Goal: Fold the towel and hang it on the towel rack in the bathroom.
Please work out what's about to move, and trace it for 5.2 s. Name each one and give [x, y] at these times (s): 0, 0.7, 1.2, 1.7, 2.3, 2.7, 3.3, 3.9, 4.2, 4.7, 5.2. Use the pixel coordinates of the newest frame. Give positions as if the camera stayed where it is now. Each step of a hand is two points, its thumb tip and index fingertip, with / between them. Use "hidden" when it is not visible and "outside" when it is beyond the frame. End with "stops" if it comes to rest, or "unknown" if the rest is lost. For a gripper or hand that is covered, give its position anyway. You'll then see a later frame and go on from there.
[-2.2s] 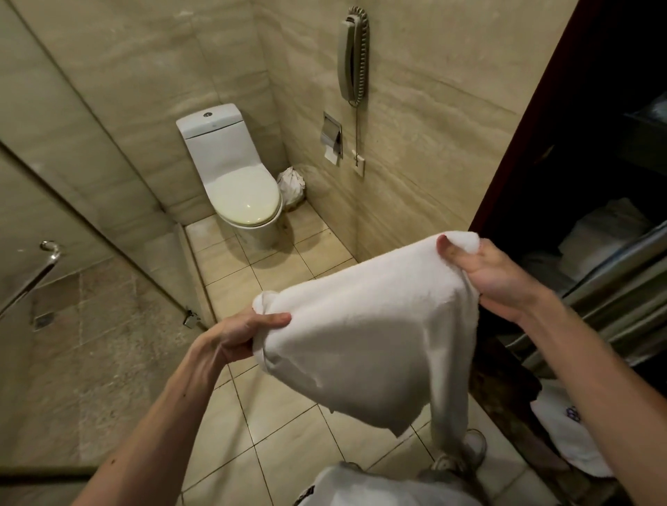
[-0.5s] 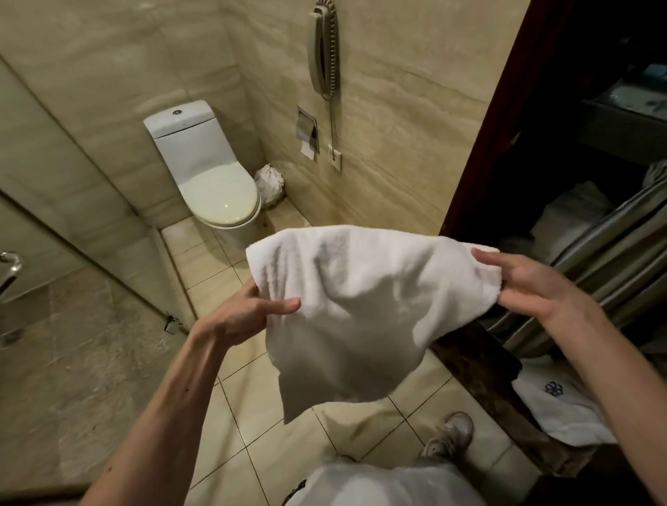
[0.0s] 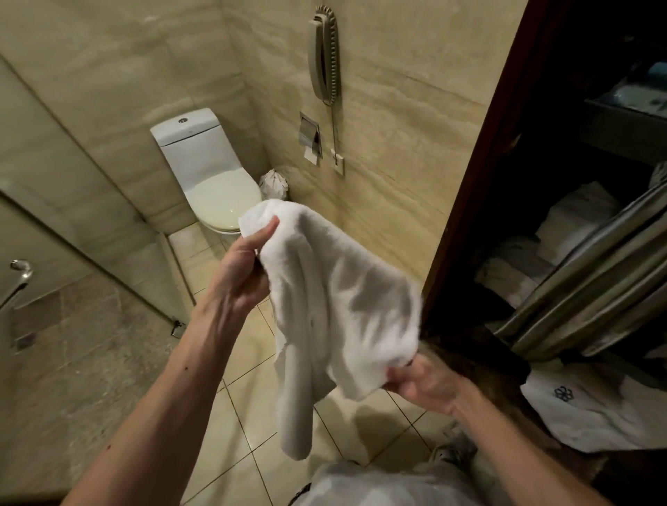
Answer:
plain white towel: [333, 308] [342, 326] [334, 320] [314, 299] [319, 287] [290, 250] [226, 117] [156, 48] [144, 29] outside outside
left hand: [282, 223]/[300, 225] [255, 319]/[243, 307] [237, 270]/[223, 267] [228, 243]/[228, 256] [226, 243]/[210, 245] [185, 199]/[147, 215] [121, 52]/[105, 76] outside outside outside outside
right hand: [384, 367]/[358, 344] [406, 273]/[396, 255] [411, 241]/[426, 214] [402, 237]/[403, 220] [403, 210]/[425, 203] [356, 138]/[375, 136] [270, 14]/[284, 12] outside outside outside outside

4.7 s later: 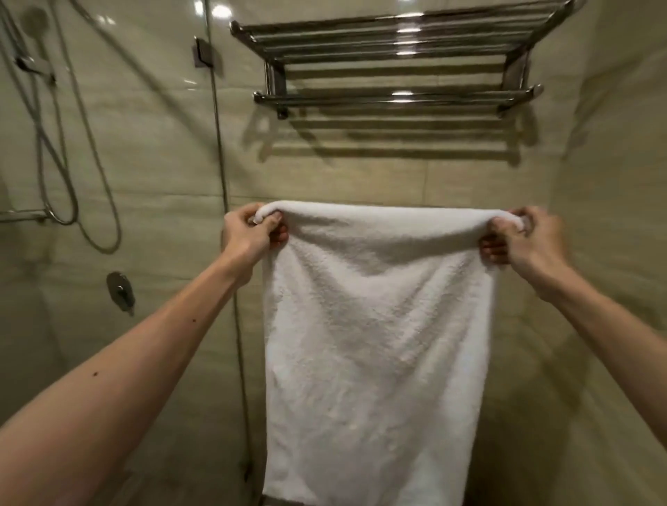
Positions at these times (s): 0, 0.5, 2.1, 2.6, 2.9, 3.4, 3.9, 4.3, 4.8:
plain white towel: [377, 349] [388, 231] hidden [384, 183] [381, 188] [373, 190] [376, 195] [373, 180] [368, 173]
left hand: [276, 216]/[280, 217] [338, 175]/[325, 139] unknown
right hand: [497, 219]/[500, 218] [445, 172]/[474, 144] unknown

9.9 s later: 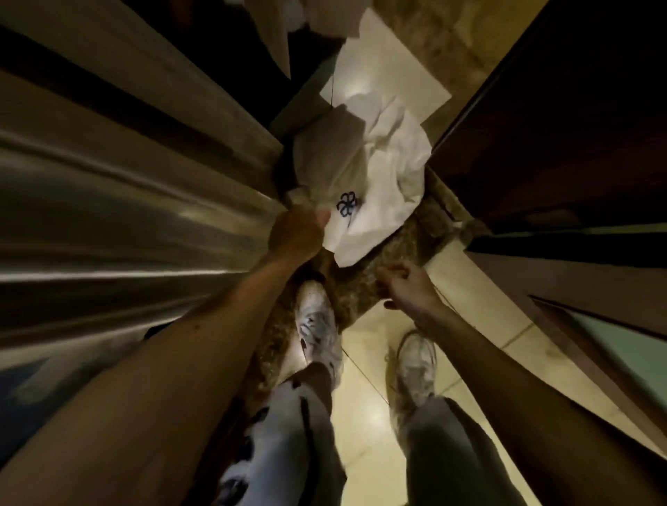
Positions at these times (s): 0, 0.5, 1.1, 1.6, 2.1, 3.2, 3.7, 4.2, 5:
white towel with blue flower logo: [363, 175] [360, 168] [368, 202] hidden hidden hidden hidden hidden hidden
left hand: [324, 210]/[313, 224] [331, 188]/[327, 197] [293, 185]/[294, 199] unknown
right hand: [374, 267]/[378, 266] [364, 217]/[364, 228] [419, 222]/[424, 236] unknown

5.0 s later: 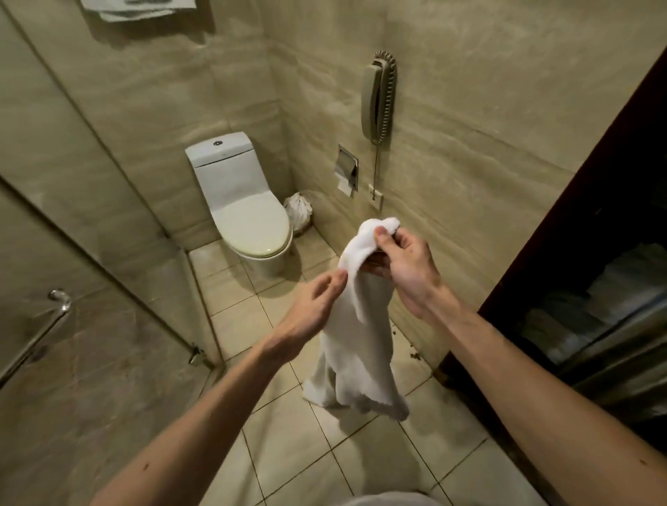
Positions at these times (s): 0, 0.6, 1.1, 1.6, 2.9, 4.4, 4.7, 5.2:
white towel with blue flower logo: [357, 329] [314, 340] [333, 386] [370, 332] [412, 306] [385, 369] [377, 377] [386, 380]
left hand: [348, 265]/[356, 281] [248, 244]/[270, 266] [397, 186]/[357, 222] [350, 270]/[366, 279] [416, 203]/[399, 239] [305, 383]/[313, 375] [290, 364]/[289, 371] [310, 306]/[307, 318]
right hand: [379, 230]/[367, 235] [394, 229]/[380, 235] [335, 274]/[336, 257] [358, 219]/[351, 223] [430, 118]/[446, 142] [413, 241]/[427, 257] [438, 251]/[440, 264] [445, 296]/[445, 318]

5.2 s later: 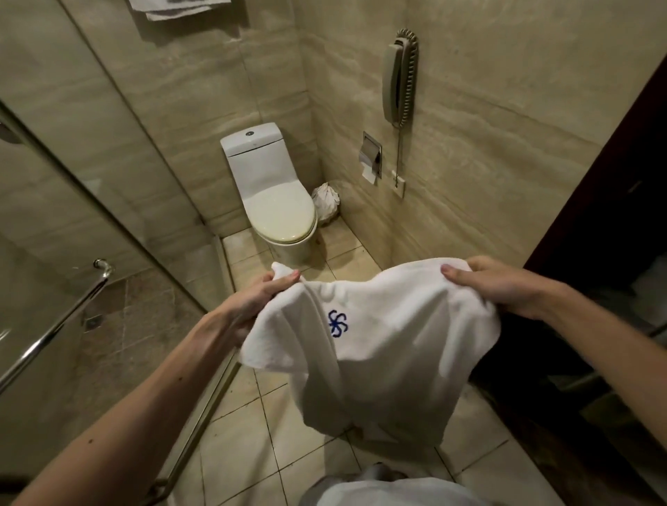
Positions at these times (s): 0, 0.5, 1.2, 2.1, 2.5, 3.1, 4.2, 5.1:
white towel with blue flower logo: [375, 349] [382, 343] [377, 324] [400, 346] [395, 355] [366, 325] [342, 326] [294, 142]
left hand: [304, 273]/[303, 286] [374, 256]/[395, 271] [314, 225]/[323, 235] [397, 258]/[396, 259] [375, 257]/[381, 255] [352, 211]/[351, 219] [235, 202]/[240, 212] outside
right hand: [441, 270]/[442, 294] [369, 267]/[362, 297] [420, 248]/[414, 266] [410, 239]/[393, 251] [403, 248]/[383, 258] [375, 319]/[375, 305] [426, 291]/[450, 305] [437, 108]/[457, 114]

